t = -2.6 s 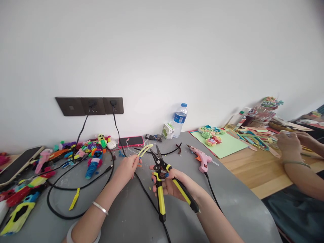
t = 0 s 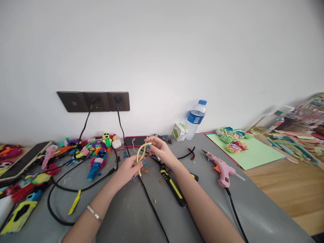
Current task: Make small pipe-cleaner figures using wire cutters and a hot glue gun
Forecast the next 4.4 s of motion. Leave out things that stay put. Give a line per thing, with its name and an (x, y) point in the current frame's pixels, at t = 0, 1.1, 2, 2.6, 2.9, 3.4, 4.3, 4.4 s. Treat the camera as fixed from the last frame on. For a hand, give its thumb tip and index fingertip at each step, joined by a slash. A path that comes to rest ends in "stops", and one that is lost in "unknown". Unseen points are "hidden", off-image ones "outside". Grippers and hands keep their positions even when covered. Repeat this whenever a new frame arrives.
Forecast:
pale yellow pipe cleaner: (140, 148) (141, 146) (140, 138) (140, 137) (139, 138) (139, 138) (143, 143) (143, 143)
pale yellow pipe cleaner: hidden (144, 155) (150, 170) stops
left hand: (146, 162)/(146, 160) (144, 157)/(147, 164) (136, 150)/(137, 146) (136, 149)/(135, 150) (138, 151)/(137, 152) (138, 151)/(136, 151) (141, 154)/(140, 155) (141, 154)/(140, 155)
right hand: (147, 144)/(146, 143) (155, 138)/(155, 139) (148, 145)/(149, 146) (146, 148)/(146, 148) (144, 152)/(145, 150) (145, 148)/(145, 148) (142, 154)/(143, 155) (142, 154)/(143, 155)

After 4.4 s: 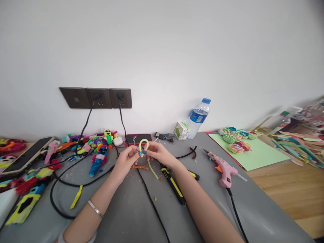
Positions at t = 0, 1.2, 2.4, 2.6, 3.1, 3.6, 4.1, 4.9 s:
pale yellow pipe cleaner: (144, 140) (141, 139) (148, 148) (149, 149) (150, 152) (149, 155) (146, 153) (140, 148)
left hand: (142, 152)/(141, 152) (142, 152)/(136, 152) (148, 159)/(147, 157) (148, 159)/(148, 158) (147, 161)/(148, 162) (149, 165)/(149, 165) (147, 158)/(151, 160) (140, 154)/(143, 158)
right hand: (143, 152)/(144, 152) (145, 147)/(146, 150) (150, 144)/(151, 144) (150, 145)/(147, 140) (151, 145)/(151, 145) (149, 148)/(149, 147) (147, 146)/(147, 147) (157, 155)/(160, 154)

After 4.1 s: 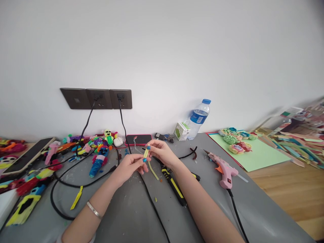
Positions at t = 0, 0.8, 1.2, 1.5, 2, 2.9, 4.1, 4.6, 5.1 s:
black and yellow wire cutters: (170, 173) (170, 173) (170, 171) (170, 170) (169, 160) (157, 163) (158, 158) (169, 157) (169, 166)
pale yellow pipe cleaner: (146, 153) (141, 149) (140, 148) (138, 146) (138, 146) (139, 148) (140, 148) (139, 146) (145, 151)
left hand: (148, 158)/(151, 161) (140, 154)/(143, 159) (140, 154)/(142, 157) (139, 153)/(141, 158) (139, 153)/(142, 154) (136, 154)/(140, 156) (134, 153)/(137, 153) (138, 152)/(137, 153) (142, 154)/(143, 155)
right hand: (148, 146)/(147, 148) (157, 155)/(161, 155) (162, 176)/(165, 159) (168, 177)/(166, 162) (169, 155)/(158, 151) (156, 157)/(147, 152) (148, 152)/(150, 150) (161, 158)/(163, 151) (160, 163)/(164, 156)

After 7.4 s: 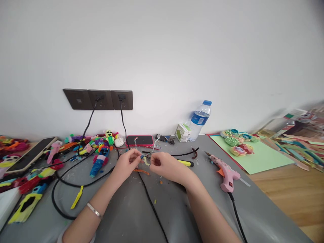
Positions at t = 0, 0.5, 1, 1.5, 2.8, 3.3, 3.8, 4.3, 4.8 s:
pale yellow pipe cleaner: (146, 161) (140, 151) (144, 147) (145, 146) (148, 144) (148, 149) stops
left hand: (143, 156)/(141, 158) (142, 153)/(142, 147) (140, 153)/(144, 152) (144, 154)/(142, 156) (144, 156)/(146, 153) (143, 158)/(148, 156) (143, 159)/(145, 159) (141, 157)/(143, 154) (142, 158)/(145, 156)
right hand: (152, 167)/(156, 169) (148, 161)/(149, 164) (150, 149)/(151, 151) (147, 152)/(149, 154) (149, 147)/(151, 150) (150, 148)/(147, 149) (150, 147)/(149, 148) (151, 147)/(152, 149) (149, 148)/(153, 151)

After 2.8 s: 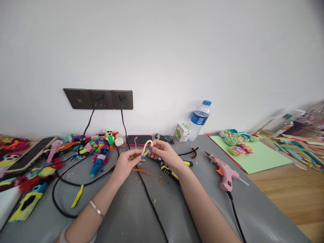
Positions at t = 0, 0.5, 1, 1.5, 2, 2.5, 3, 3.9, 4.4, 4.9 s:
black and yellow wire cutters: (170, 169) (170, 169) (170, 169) (170, 169) (170, 169) (170, 169) (170, 169) (170, 169) (168, 164) (174, 161)
pale yellow pipe cleaner: (148, 143) (148, 149) (148, 149) (148, 146) (148, 147) (148, 147) (148, 147) (147, 149) (142, 146) (135, 140)
left hand: (144, 156)/(146, 152) (143, 157)/(147, 155) (143, 158)/(145, 158) (141, 156)/(143, 153) (142, 158)/(144, 155) (142, 159)/(146, 156) (142, 157)/(145, 156) (143, 158)/(144, 158) (140, 153)/(139, 152) (136, 148)/(135, 147)
right hand: (149, 146)/(151, 149) (150, 148)/(146, 148) (150, 147)/(149, 147) (151, 146)/(152, 148) (149, 147)/(153, 150) (149, 147)/(153, 149) (149, 149)/(152, 150) (148, 148)/(148, 145) (160, 171)/(161, 157) (172, 167)/(171, 161)

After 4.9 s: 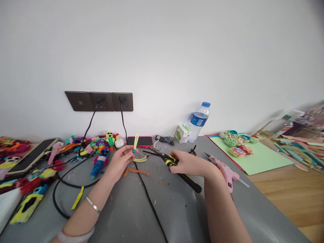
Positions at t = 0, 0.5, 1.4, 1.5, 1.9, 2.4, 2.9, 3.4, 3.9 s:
black and yellow wire cutters: (174, 162) (160, 162) (160, 164) (161, 164) (165, 156) (175, 156) (175, 159) stops
pale yellow pipe cleaner: (136, 142) (138, 144) (138, 147) (138, 146) (140, 145) (147, 156) (146, 157) (145, 152) (146, 151)
left hand: (136, 150)/(135, 148) (138, 151)/(137, 150) (131, 151)/(135, 151) (132, 151)/(135, 151) (131, 151)/(135, 151) (136, 156)/(140, 158) (138, 158)/(143, 160) (137, 154)/(140, 154) (142, 156)/(144, 154)
right hand: (172, 169)/(171, 162) (161, 164)/(151, 164) (156, 169)/(146, 151) (156, 169)/(146, 151) (159, 160)/(152, 143) (171, 161)/(169, 149) (165, 152)/(167, 148) (148, 149)/(149, 149) (147, 150)/(148, 152)

